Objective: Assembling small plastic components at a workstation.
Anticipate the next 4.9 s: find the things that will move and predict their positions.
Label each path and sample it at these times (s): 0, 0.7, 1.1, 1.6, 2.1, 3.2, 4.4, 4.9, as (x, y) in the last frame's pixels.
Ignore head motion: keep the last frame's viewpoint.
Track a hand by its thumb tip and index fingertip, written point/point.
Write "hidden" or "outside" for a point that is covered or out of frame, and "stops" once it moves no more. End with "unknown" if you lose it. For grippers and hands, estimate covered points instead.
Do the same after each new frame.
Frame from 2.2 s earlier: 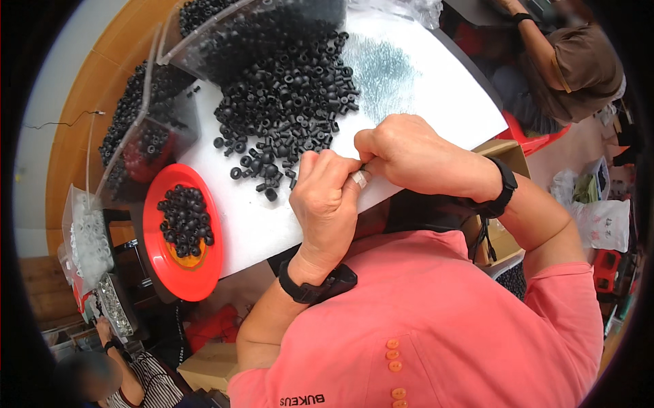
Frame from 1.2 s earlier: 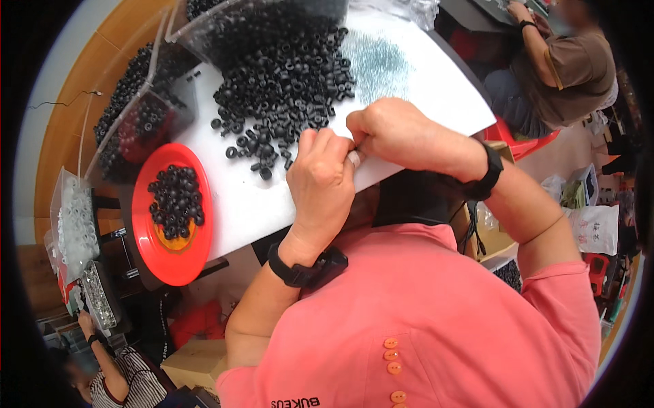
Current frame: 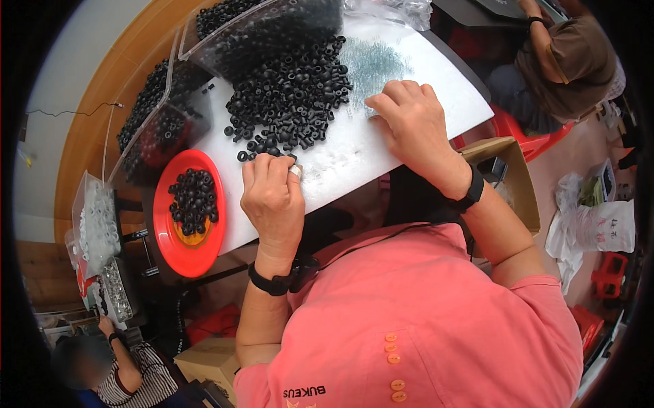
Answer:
black plastic ball shell: (291, 158) (258, 173) hidden hidden hidden hidden hidden hidden
black plastic ball shell: hidden hidden hidden (259, 177) (259, 177) (256, 176) (306, 180) (256, 196)
tiny metal spring: hidden hidden hidden hidden hidden (327, 172) (308, 177) (257, 195)
left hand: (288, 174)/(291, 160) (268, 193)/(267, 178) (266, 172)/(270, 145) (243, 212)/(241, 194) (224, 207)/(218, 197) (254, 185)/(254, 172) (298, 185)/(305, 168) (249, 202)/(253, 186)
right hand: (382, 115)/(378, 109) (327, 183)/(322, 177) (326, 169)/(330, 165) (331, 173)/(338, 168) (332, 174)/(339, 169) (333, 174)/(340, 169) (320, 182)/(319, 176) (313, 172)/(313, 165)

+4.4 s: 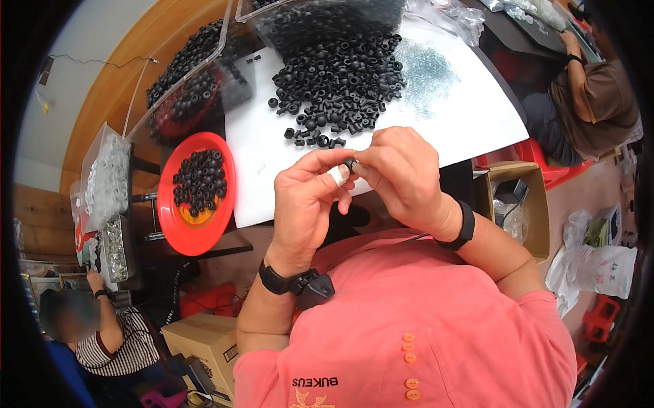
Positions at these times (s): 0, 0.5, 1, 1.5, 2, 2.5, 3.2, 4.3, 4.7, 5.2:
black plastic ball shell: (349, 164) (293, 172) (292, 177) (337, 158) (341, 162) (347, 159) (350, 165) (357, 169) (358, 169) (364, 173)
small black plastic plunger: hidden hidden hidden hidden (359, 149) (365, 150) (354, 159) (361, 165) (365, 164) (368, 167)
tiny metal spring: (355, 161) (295, 171) (294, 176) (338, 156) (342, 160) (347, 157) hidden hidden hidden hidden
left hand: (342, 168)/(350, 152) (285, 177)/(292, 161) (283, 182)/(291, 164) (329, 162)/(338, 145) (334, 165)/(341, 148) (342, 167)/(348, 150) (349, 168)/(354, 153) (354, 171)/(358, 159) (352, 172)/(358, 160) (355, 175)/(362, 164)
right hand: (364, 168)/(367, 162) (356, 158)/(360, 151) (344, 164)/(342, 158) (366, 158)/(368, 152) (368, 157)/(369, 151) (369, 153)/(372, 150) (357, 163)/(368, 161) (371, 161)/(377, 162) (371, 172)/(379, 168) (369, 178)/(380, 168)

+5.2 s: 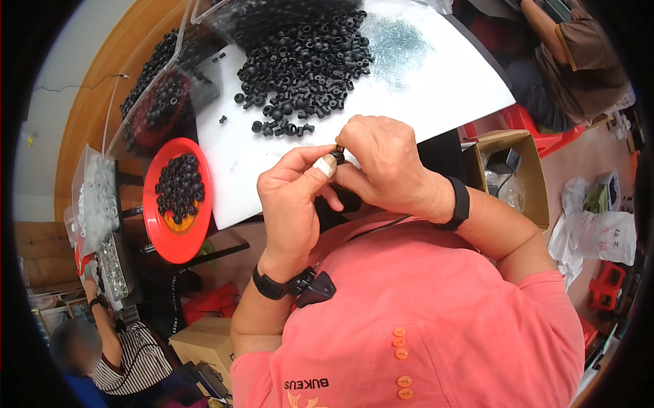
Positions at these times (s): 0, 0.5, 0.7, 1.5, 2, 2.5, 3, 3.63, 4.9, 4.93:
black plastic ball shell: (336, 157) (343, 160) (344, 160) (355, 162) (354, 157) (345, 155) (352, 145) (356, 150) hidden hidden
left hand: (327, 160)/(334, 148) (335, 159)/(341, 153) (336, 161)/(346, 156) (342, 153)/(348, 165) (349, 160)/(355, 163) (336, 165)/(346, 154) (341, 154)/(349, 143) (348, 156)/(352, 145) (221, 166)/(222, 153) (224, 166)/(226, 154)
right hand: (343, 162)/(352, 150) (339, 163)/(355, 154) (339, 163)/(356, 151) (340, 170)/(364, 160) (345, 169)/(360, 155) (350, 157)/(362, 145) (360, 139)/(359, 137) (363, 147)/(368, 141) (375, 130)/(375, 132) (376, 130)/(375, 132)

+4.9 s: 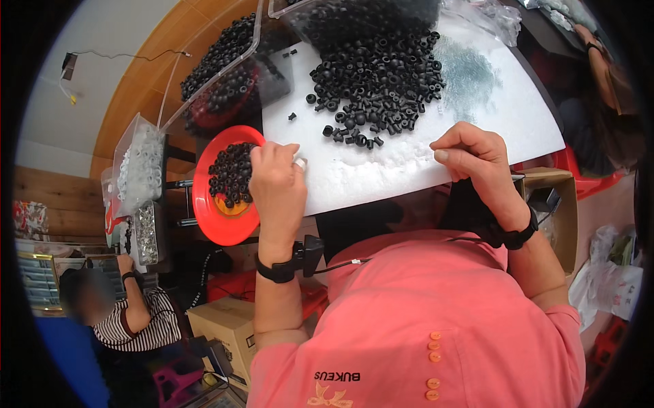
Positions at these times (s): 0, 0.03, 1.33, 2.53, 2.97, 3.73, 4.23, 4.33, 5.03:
black plastic ball shell: (328, 131) (328, 131) (326, 132) (341, 161) (401, 170) (358, 164) (353, 164) (351, 161) (388, 129)
small black plastic plunger: hidden hidden hidden hidden hidden hidden (393, 148) (395, 156) (407, 154)
tiny metal spring: hidden hidden hidden (419, 163) (410, 168) (359, 163) (352, 162) (352, 161) (389, 127)
left hand: (285, 161)/(288, 150) (287, 162)/(291, 151) (322, 138)/(323, 121) (337, 169)/(340, 158) (396, 178)/(402, 160) (356, 170)/(359, 156) (349, 170)/(355, 153) (349, 169)/(353, 151) (380, 136)/(385, 118)
right hand: (439, 156)/(438, 157) (439, 156)/(439, 157) (420, 162)/(419, 154) (424, 170)/(424, 162) (412, 172)/(415, 169) (400, 150)/(405, 142) (401, 151)/(404, 144) (408, 159)/(409, 155) (386, 199)/(383, 189)

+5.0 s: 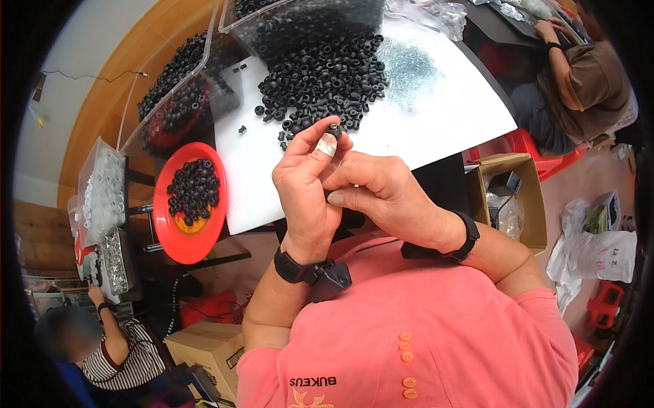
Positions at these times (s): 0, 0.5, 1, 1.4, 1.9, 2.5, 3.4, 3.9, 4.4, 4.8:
black plastic ball shell: (334, 131) (340, 149) (348, 157) (349, 157) (348, 160) (351, 162) (349, 164) (356, 171) (354, 175) hidden
small black plastic plunger: (354, 152) (362, 148) (354, 152) (354, 153) (355, 155) (356, 157) (352, 161) (360, 169) hidden hidden
tiny metal spring: (334, 128) (341, 147) hidden hidden hidden hidden hidden hidden hidden hidden
left hand: (326, 137)/(330, 120) (336, 152)/(339, 134) (345, 160)/(349, 146) (346, 160)/(349, 146) (345, 166)/(349, 150) (346, 166)/(349, 152) (340, 163)/(345, 151) (351, 171)/(359, 171) (350, 172)/(357, 172) (184, 189)/(183, 182)
right hand: (337, 198)/(333, 188) (367, 152)/(370, 149) (361, 149)/(363, 144) (358, 147)/(365, 141) (355, 157)/(366, 155) (369, 159)/(369, 154) (355, 170)/(365, 165) (356, 179)/(370, 165) (351, 180)/(363, 177) (405, 130)/(414, 126)

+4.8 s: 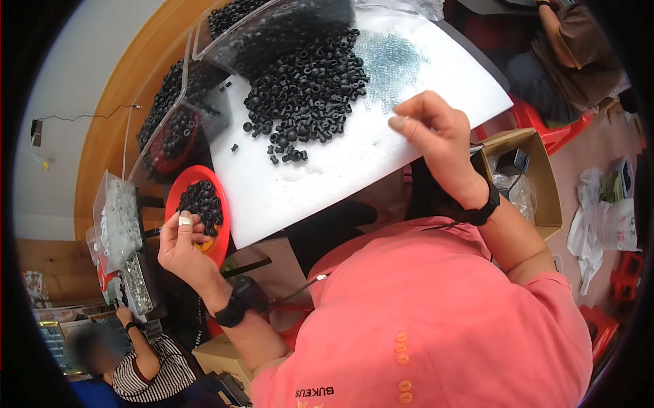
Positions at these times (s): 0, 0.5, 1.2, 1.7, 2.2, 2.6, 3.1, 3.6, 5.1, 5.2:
black plastic ball shell: hidden hidden hidden (302, 157) (300, 155) (301, 166) (305, 176) (309, 174) (318, 178) (316, 177)
tiny metal spring: hidden hidden hidden hidden (373, 141) (375, 143) (376, 143) (369, 155) hidden hidden
left hand: (190, 211)/(189, 205) (361, 125)/(364, 115) (367, 127)/(376, 126) (315, 377)/(370, 340) (297, 169)/(297, 156) (297, 174)/(300, 160) (305, 187)/(303, 170) (307, 183)/(303, 172) (314, 182)/(318, 165) (313, 182)/(318, 165)
right hand: (390, 127)/(399, 121) (404, 112)/(411, 112) (386, 132)/(383, 124) (379, 137)/(379, 133) (379, 146)/(381, 140) (380, 151)/(383, 143) (381, 150)/(384, 143) (376, 161)/(378, 155) (361, 139)/(357, 139) (362, 138)/(358, 138)

